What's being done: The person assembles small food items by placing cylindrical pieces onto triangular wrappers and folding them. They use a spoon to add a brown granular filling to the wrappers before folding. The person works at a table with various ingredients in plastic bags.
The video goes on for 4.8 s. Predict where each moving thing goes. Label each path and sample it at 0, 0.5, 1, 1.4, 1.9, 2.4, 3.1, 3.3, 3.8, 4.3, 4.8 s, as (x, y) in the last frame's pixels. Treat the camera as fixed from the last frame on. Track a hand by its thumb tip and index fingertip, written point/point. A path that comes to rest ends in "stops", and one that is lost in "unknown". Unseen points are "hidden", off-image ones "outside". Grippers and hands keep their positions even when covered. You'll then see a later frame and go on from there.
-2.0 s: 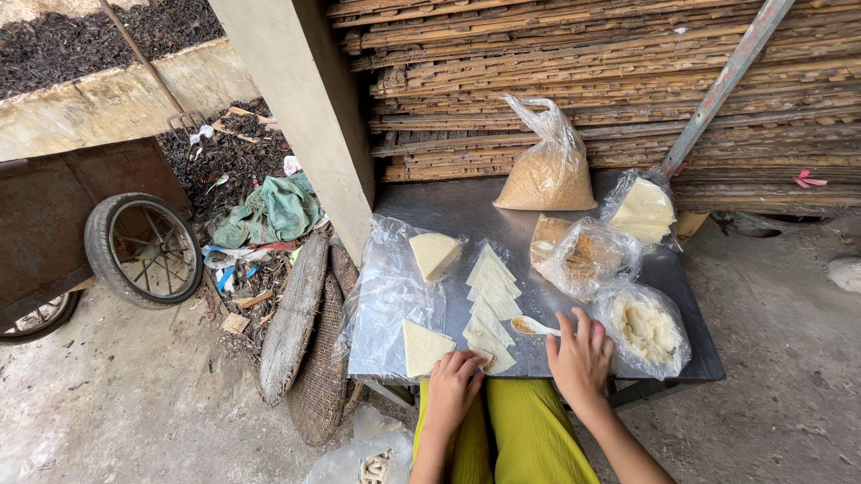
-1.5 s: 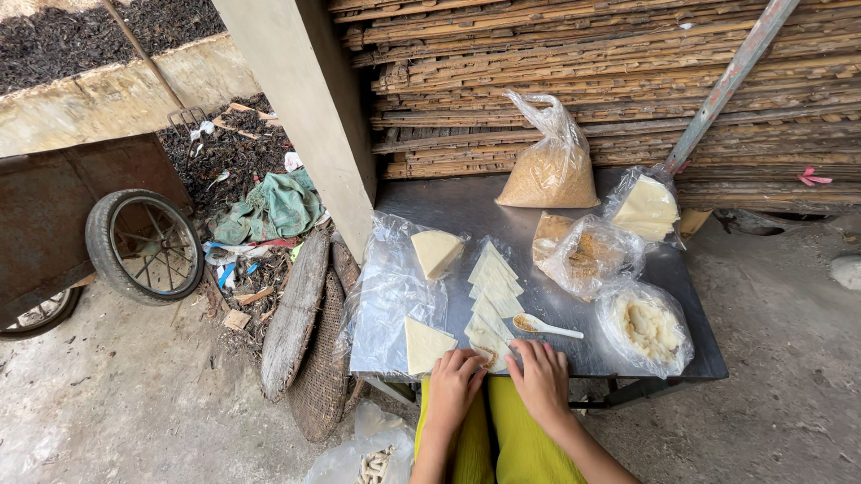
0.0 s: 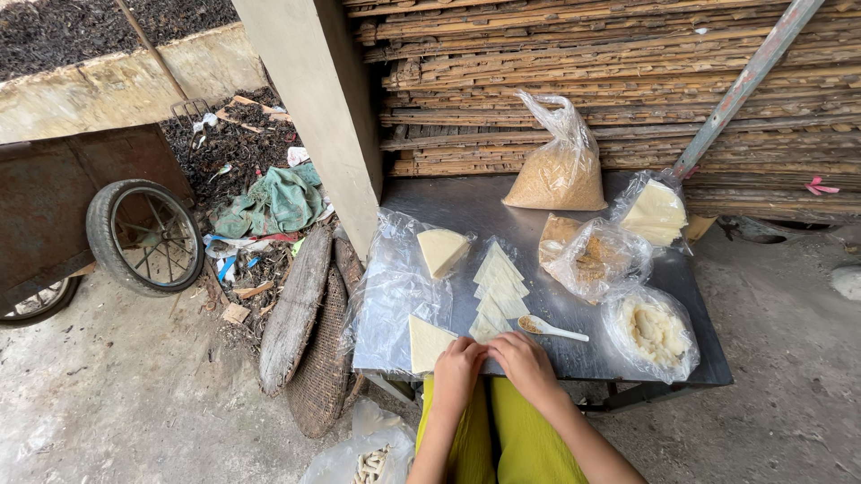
pale triangular wrapper: (487, 337) (485, 335) (485, 335) (489, 338) (490, 338) (485, 333) (484, 332) (483, 329) (481, 322) (475, 317) (474, 309)
left hand: (484, 355)/(482, 349) (482, 348)/(481, 342) (482, 347)/(480, 341) (481, 345)/(478, 341) (481, 343)/(478, 339) (481, 343)/(480, 332) (481, 339)/(477, 336) (480, 334)/(479, 330) (475, 329)/(475, 321) (474, 330)/(464, 316) (473, 331)/(468, 328)
right hand: (492, 351)/(491, 343) (489, 347)/(488, 338) (489, 344)/(488, 334) (497, 350)/(494, 337) (506, 359)/(505, 350) (492, 344)/(489, 335) (488, 335)/(488, 326) (488, 337)/(488, 328) (485, 328)/(485, 320) (484, 321)/(483, 313) (480, 320)/(480, 300)

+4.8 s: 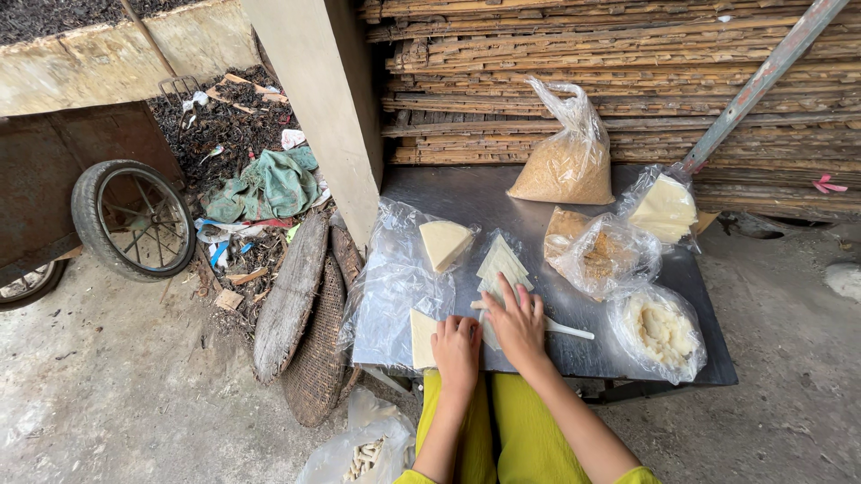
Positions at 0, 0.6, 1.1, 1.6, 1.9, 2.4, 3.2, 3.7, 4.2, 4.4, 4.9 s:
white plastic soup spoon: (562, 328) (562, 328) (585, 308) (643, 244) hidden hidden hidden hidden hidden hidden hidden
pale triangular wrapper: (480, 305) (579, 308) (583, 311) stops
pale triangular wrapper: hidden (503, 323) (496, 330) (486, 326) stops
left hand: (479, 328)/(475, 325) (489, 323)/(484, 317) (485, 351)/(476, 328) (547, 305)/(536, 292) (586, 246)/(573, 230) (569, 245)/(566, 232) (573, 242)/(569, 234) (570, 243)/(567, 234) (571, 250)/(569, 241) stops
right hand: (487, 317)/(487, 297) (579, 321)/(584, 311) (591, 321)/(590, 319) (647, 248)/(629, 240) (635, 265)/(625, 253) (613, 256)/(609, 252) (603, 231)/(605, 233) (599, 268)/(604, 263) (607, 267)/(609, 259) (600, 272)/(607, 264) (607, 237)/(609, 234)

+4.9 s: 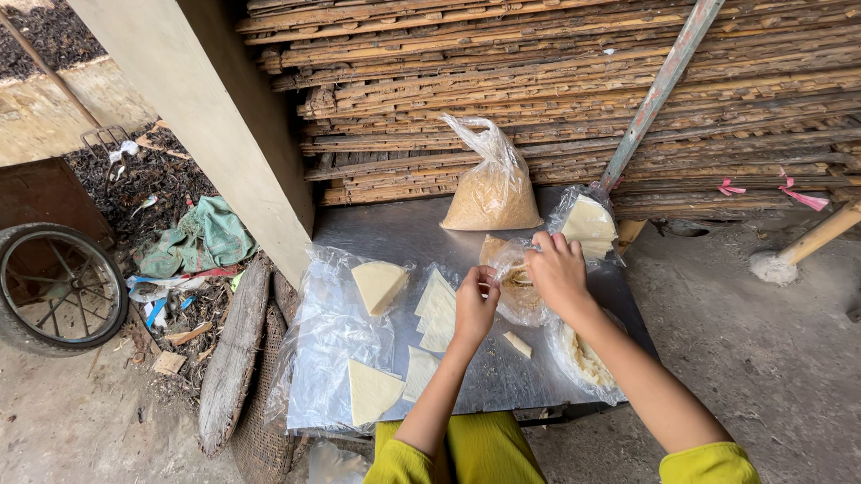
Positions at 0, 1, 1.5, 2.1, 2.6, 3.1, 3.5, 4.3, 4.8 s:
white plastic soup spoon: hidden hidden hidden hidden (548, 267) (595, 280) hidden hidden (604, 285)
open plastic bag of brown filling: (515, 280) (520, 285) (523, 285) (525, 279) (526, 283) (531, 281) (531, 282) (535, 274) (510, 287)
left hand: (496, 283)/(492, 274) (490, 278)/(483, 259) (505, 284)/(508, 273) (489, 299)/(494, 271) (495, 293)/(494, 273) (506, 287)/(506, 273) (508, 280)/(497, 252) (529, 234)/(533, 223) (472, 271)/(467, 255)
right hand: (529, 266)/(531, 263) (505, 272)/(509, 266) (531, 274)/(530, 273) (528, 288)/(523, 282) (581, 264)/(575, 255) (627, 282)/(620, 279) (579, 280)/(576, 268) (563, 279)/(564, 277) (555, 290)/(552, 285)

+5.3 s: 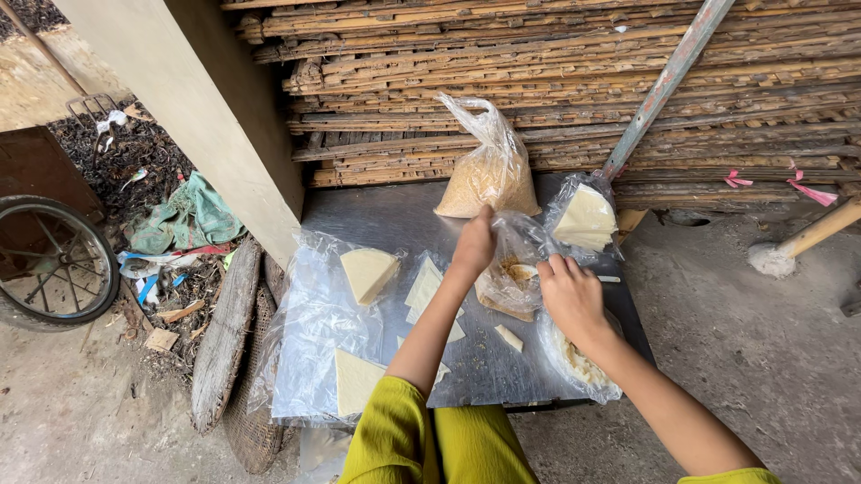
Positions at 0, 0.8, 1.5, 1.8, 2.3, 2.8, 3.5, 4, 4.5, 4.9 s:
white plastic soup spoon: (522, 272) (528, 270) (520, 278) (529, 273) (535, 276) (547, 292) (432, 393) (419, 397) (416, 397) (421, 391)
open plastic bag of brown filling: (511, 269) (523, 250) (515, 266) (516, 279) (530, 275) (523, 279) stops
pale triangular wrapper: (441, 371) (441, 371) (441, 371) (441, 371) (441, 371) (380, 422) outside outside outside outside
left hand: (489, 228)/(491, 211) (512, 252)/(472, 224) (488, 237)/(485, 235) (496, 283)/(471, 258) (499, 274)/(472, 249) (410, 409)/(408, 389) (398, 407)/(396, 401) (393, 418)/(395, 403) (401, 413)/(398, 409) (401, 416)/(400, 405)
right hand: (553, 279)/(548, 270) (545, 294)/(541, 283) (542, 303)/(539, 289) (541, 289)/(543, 282) (559, 276)/(554, 273) (575, 294)/(571, 289) (469, 384)/(464, 379) (454, 396)/(451, 387) stops

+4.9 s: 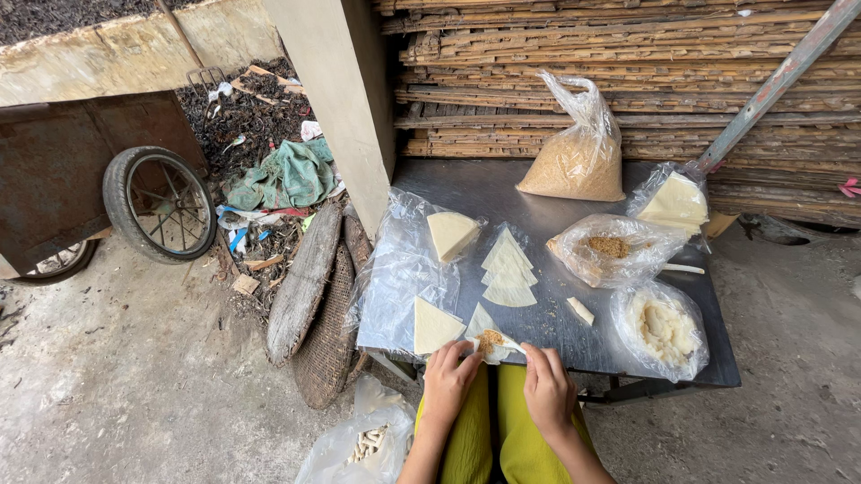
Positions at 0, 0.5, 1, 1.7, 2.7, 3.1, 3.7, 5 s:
white plastic soup spoon: (502, 340) (511, 336) (547, 325) stops
pale triangular wrapper: (484, 336) (484, 338) (485, 339) (481, 337) (480, 333) (476, 332) (477, 325) (477, 309)
left hand: (477, 364)/(477, 353) (479, 365)/(480, 353) (478, 369)/(482, 348) (478, 360)/(477, 353) (475, 346)/(475, 340) (474, 345)/(473, 339) (474, 337)/(475, 331) (468, 324)/(468, 309)
right hand: (528, 356)/(527, 345) (540, 352)/(537, 346) (548, 344)/(566, 326) (484, 363)/(488, 341) (486, 344)/(485, 338) (483, 345)/(481, 336) (483, 339)/(483, 322) (481, 319)/(478, 306)

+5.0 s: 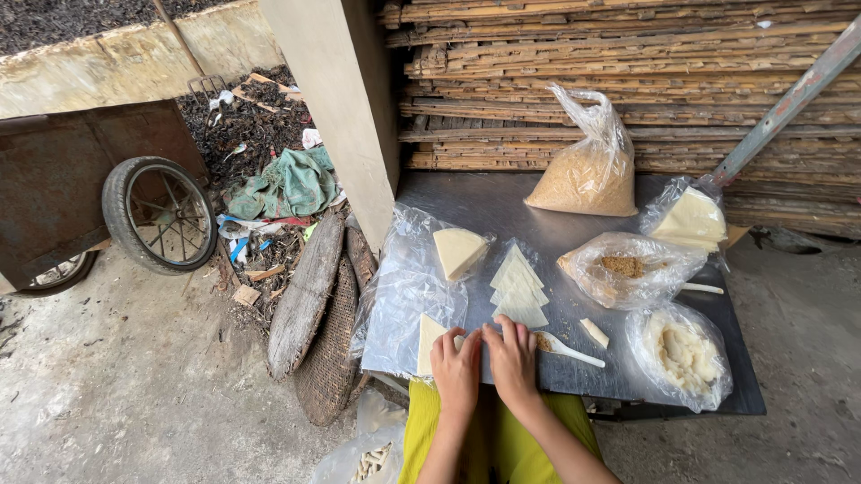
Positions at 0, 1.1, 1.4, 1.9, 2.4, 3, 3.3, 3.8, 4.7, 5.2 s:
white plastic soup spoon: (564, 350) (557, 345) (558, 347) (522, 351) (500, 358) (544, 337) (633, 279) (643, 268) (516, 351) (553, 339)
pale triangular wrapper: (486, 331) (594, 330) stops
pale triangular wrapper: (521, 308) (527, 303) (518, 312) (506, 350) (498, 351) (504, 356) stops
left hand: (476, 345)/(476, 329) (504, 312)/(504, 306) (500, 324)/(500, 320) (483, 375)/(485, 368) (477, 372)/(478, 364) (489, 377)/(494, 361) (485, 382)/(497, 359) (488, 381)/(490, 372) (492, 376)/(494, 366) (491, 382)/(497, 365)
right hand: (489, 339)/(486, 326) (578, 351)/(585, 348) (582, 357)/(584, 358) (545, 355)/(544, 351) (531, 379)/(519, 361) (566, 350)/(566, 341) (655, 307)/(654, 297) (668, 282)/(661, 276) (537, 361)/(540, 351) (518, 373)/(533, 357)

